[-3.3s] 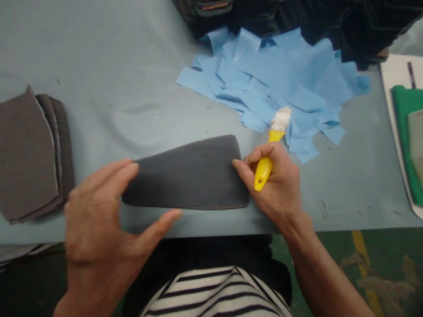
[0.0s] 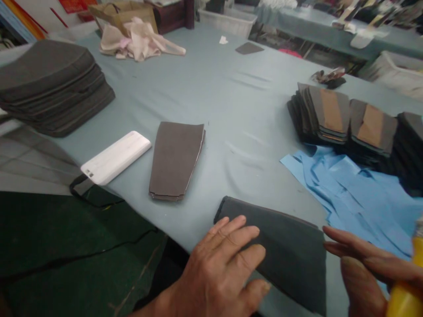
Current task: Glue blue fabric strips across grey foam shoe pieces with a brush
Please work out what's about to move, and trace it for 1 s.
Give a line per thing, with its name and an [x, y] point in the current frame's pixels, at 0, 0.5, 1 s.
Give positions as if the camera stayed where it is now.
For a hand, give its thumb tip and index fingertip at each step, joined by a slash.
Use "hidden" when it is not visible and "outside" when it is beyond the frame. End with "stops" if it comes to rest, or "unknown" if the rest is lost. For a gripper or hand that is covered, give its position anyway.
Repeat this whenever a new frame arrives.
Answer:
yellow-handled glue brush: hidden [379, 236] [290, 182]
left hand: [263, 275]/[264, 252] [178, 230]/[185, 219] [164, 190]/[172, 179]

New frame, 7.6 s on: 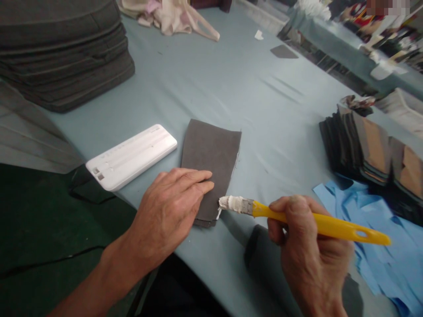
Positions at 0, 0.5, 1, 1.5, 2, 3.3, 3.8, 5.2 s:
yellow-handled glue brush: [297, 219] [293, 188] [295, 164] [297, 144] [293, 124] [302, 168] [270, 149] [223, 114]
left hand: [199, 192]/[215, 187] [197, 191]/[215, 187] [195, 192]/[215, 186] [192, 200]/[212, 188] [191, 197]/[212, 188] [194, 194]/[214, 186] [224, 219]/[226, 198] unknown
right hand: [287, 190]/[270, 214] [286, 160]/[269, 189] [286, 138]/[271, 167] [289, 118]/[275, 150] [285, 99]/[271, 131] [290, 142]/[277, 177] [259, 125]/[255, 156] [208, 90]/[212, 124]

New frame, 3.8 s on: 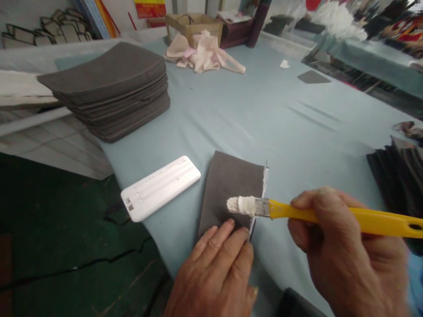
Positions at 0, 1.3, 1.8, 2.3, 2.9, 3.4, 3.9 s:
yellow-handled glue brush: [317, 215] [255, 158] [255, 139] [255, 152] [252, 191] [292, 224] outside
right hand: [302, 185]/[294, 214] [241, 136]/[241, 163] [244, 117]/[243, 142] [243, 128]/[242, 153] [234, 165]/[237, 194] [281, 190]/[270, 218] [373, 270]/[332, 278]

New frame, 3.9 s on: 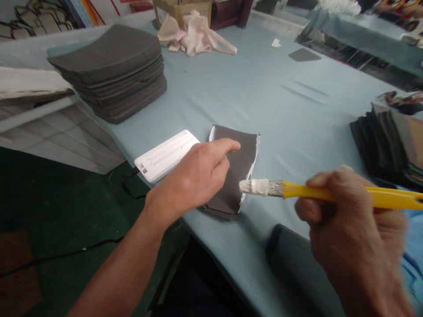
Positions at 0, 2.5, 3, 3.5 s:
grey foam shoe piece: [231, 167] [231, 167] [231, 157] [293, 130]
left hand: [225, 157]/[242, 151] [233, 209]/[239, 191] [222, 193]/[231, 192] [329, 173]/[314, 155]

